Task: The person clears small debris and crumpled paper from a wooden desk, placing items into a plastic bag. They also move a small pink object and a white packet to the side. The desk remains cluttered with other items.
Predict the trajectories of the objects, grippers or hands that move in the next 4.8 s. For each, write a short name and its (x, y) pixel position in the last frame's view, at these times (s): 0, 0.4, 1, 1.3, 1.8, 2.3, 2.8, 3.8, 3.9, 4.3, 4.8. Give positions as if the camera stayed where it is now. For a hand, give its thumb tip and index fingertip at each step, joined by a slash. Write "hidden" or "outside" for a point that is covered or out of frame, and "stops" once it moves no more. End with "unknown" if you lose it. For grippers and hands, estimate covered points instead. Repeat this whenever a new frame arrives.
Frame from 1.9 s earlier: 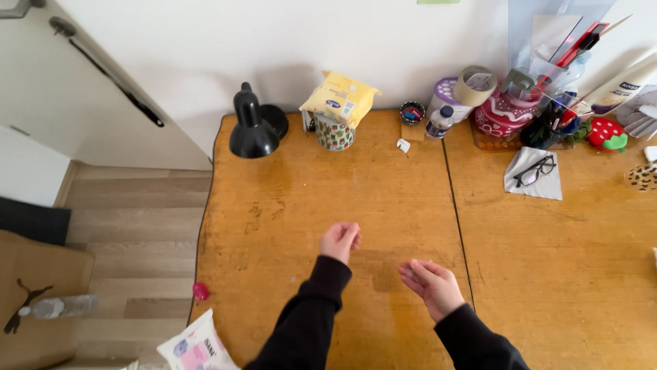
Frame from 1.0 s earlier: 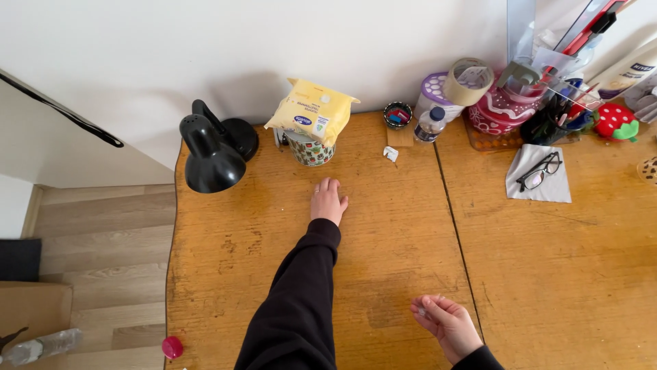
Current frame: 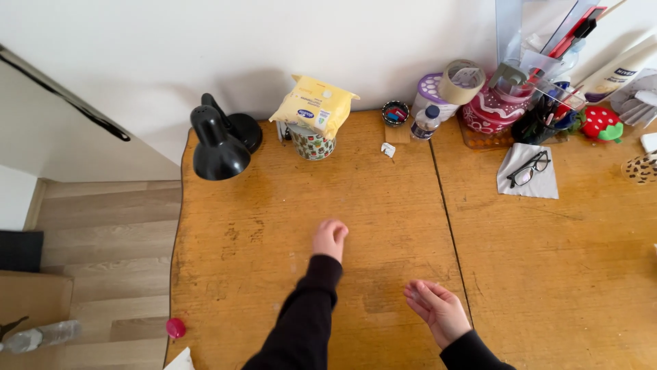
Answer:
bunch of small clear scraps: (414, 291) (372, 300) (379, 306) (382, 308) (383, 321) (349, 323) (381, 316) (399, 320) (399, 320) (400, 320) (406, 319)
left hand: (344, 229)/(344, 229) (366, 303)/(364, 302) (303, 259)/(290, 242) (304, 256)/(299, 255) (288, 260)/(296, 259) (344, 318)/(343, 316) (305, 269)/(305, 260) (298, 249)/(302, 255) (307, 249)/(306, 250) (304, 253)/(309, 249) (284, 238)/(277, 238)
right hand: (421, 286)/(415, 284) (376, 296)/(370, 288) (379, 303)/(376, 295) (382, 305)/(379, 299) (384, 316)/(381, 309) (349, 325)/(351, 307) (383, 314)/(382, 308) (401, 317)/(399, 312) (401, 317)/(397, 312) (402, 317)/(398, 311) (409, 316)/(406, 310)

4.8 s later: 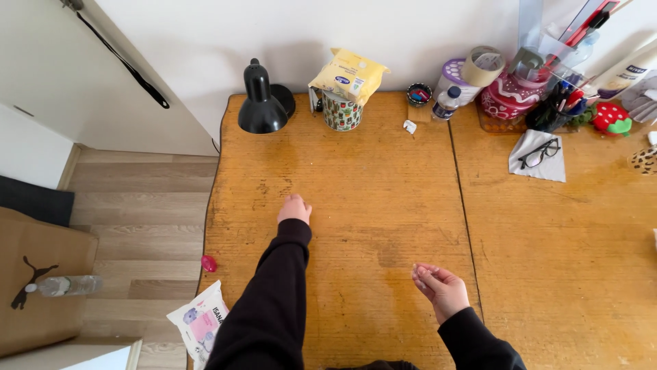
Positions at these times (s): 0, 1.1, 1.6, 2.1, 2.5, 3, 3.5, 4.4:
white and pink wipes packet: (201, 324) (201, 324) (201, 324) (201, 324) (201, 324) (214, 308) (207, 316) (353, 47)
bunch of small clear scraps: (418, 273) (383, 292) (383, 303) (385, 355) (377, 353) outside outside (435, 200)
left hand: (305, 203)/(299, 203) (284, 268)/(275, 262) (312, 281)/(311, 281) outside outside (238, 320)/(208, 291) (248, 314)/(196, 301) (364, 76)/(335, 37)
right hand: (420, 270)/(418, 266) (383, 289)/(380, 285) (384, 299)/(381, 293) (384, 353)/(375, 342) (373, 348)/(367, 340) outside/(325, 363) outside (437, 192)/(433, 187)

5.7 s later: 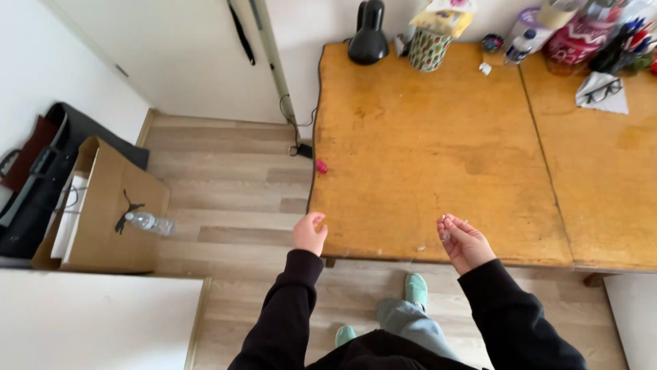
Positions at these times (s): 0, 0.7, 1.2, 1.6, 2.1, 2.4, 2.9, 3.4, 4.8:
bunch of small clear scraps: (447, 232) (450, 275) (429, 283) (397, 291) (414, 288) (417, 290) (418, 290) (404, 293) (432, 289)
left hand: (327, 225)/(323, 217) (319, 252)/(314, 253) (349, 254)/(346, 253) (393, 290)/(389, 290) (362, 288)/(363, 270) (348, 263)/(349, 252) (338, 235)/(337, 236) (401, 293)/(402, 292) (385, 258)/(381, 253)
right hand: (447, 222)/(444, 217) (450, 266)/(447, 259) (433, 275)/(430, 270) (401, 286)/(399, 279) (416, 286)/(419, 283) (418, 287)/(421, 284) (420, 286)/(421, 282) (403, 292)/(403, 285) (432, 286)/(432, 282)

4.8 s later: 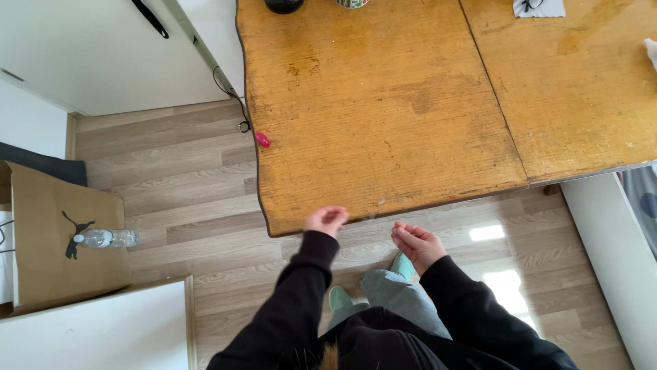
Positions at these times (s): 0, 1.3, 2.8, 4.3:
bunch of small clear scraps: (397, 232) (455, 204) (463, 192) (482, 192)
left hand: (348, 214)/(344, 210) (364, 210)/(361, 211) (395, 213)/(388, 208) (400, 213)/(389, 217)
right hand: (397, 229)/(397, 225) (456, 200)/(455, 197) (464, 188)/(460, 183) (487, 192)/(482, 187)

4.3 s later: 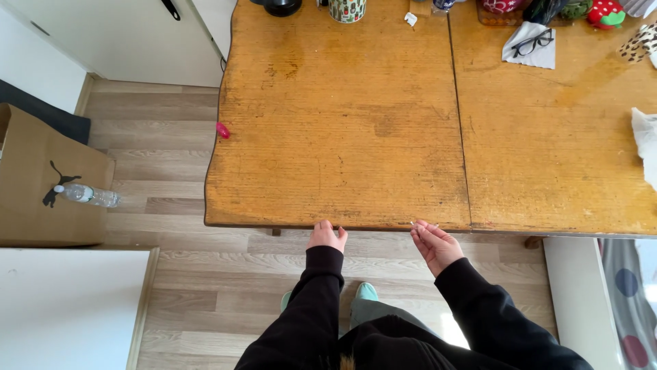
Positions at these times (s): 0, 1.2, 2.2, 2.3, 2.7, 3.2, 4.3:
bunch of small clear scraps: (416, 227) (410, 233) (505, 276) (518, 282) (581, 310) hidden hidden
left hand: (342, 230)/(330, 231) (324, 215)/(324, 218) (398, 281)/(424, 255) (421, 292)/(449, 268) (559, 301)/(587, 294) outside outside
right hand: (419, 228)/(418, 222) (413, 233)/(412, 226) (422, 265)/(420, 262) (444, 277)/(444, 265) (558, 295)/(550, 284) outside outside

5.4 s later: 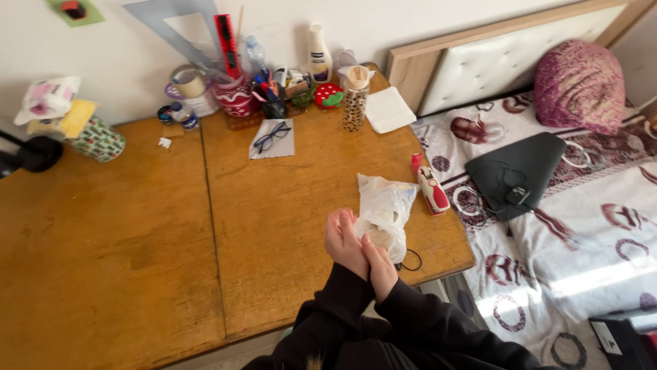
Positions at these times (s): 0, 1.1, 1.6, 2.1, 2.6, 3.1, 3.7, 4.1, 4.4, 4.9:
white plastic bag: (385, 211) (385, 211) (385, 211) (385, 211) (369, 205) (369, 203) (366, 204) stops
left hand: (342, 214)/(352, 218) (299, 202)/(313, 195) (333, 207)/(349, 202) (379, 249)/(374, 251) (369, 207)/(373, 205) (374, 206)/(368, 209) (352, 215)/(358, 203) (342, 249)/(340, 257) (364, 285)/(363, 285) (375, 247)/(378, 246)
right hand: (364, 235)/(344, 237) (304, 213)/(317, 190) (331, 175)/(357, 149) (405, 231)/(395, 229) (417, 245)/(405, 241) (411, 232)/(406, 229) (426, 238)/(425, 236) (417, 253)/(422, 254) (403, 273)/(407, 271) (426, 253)/(427, 255)

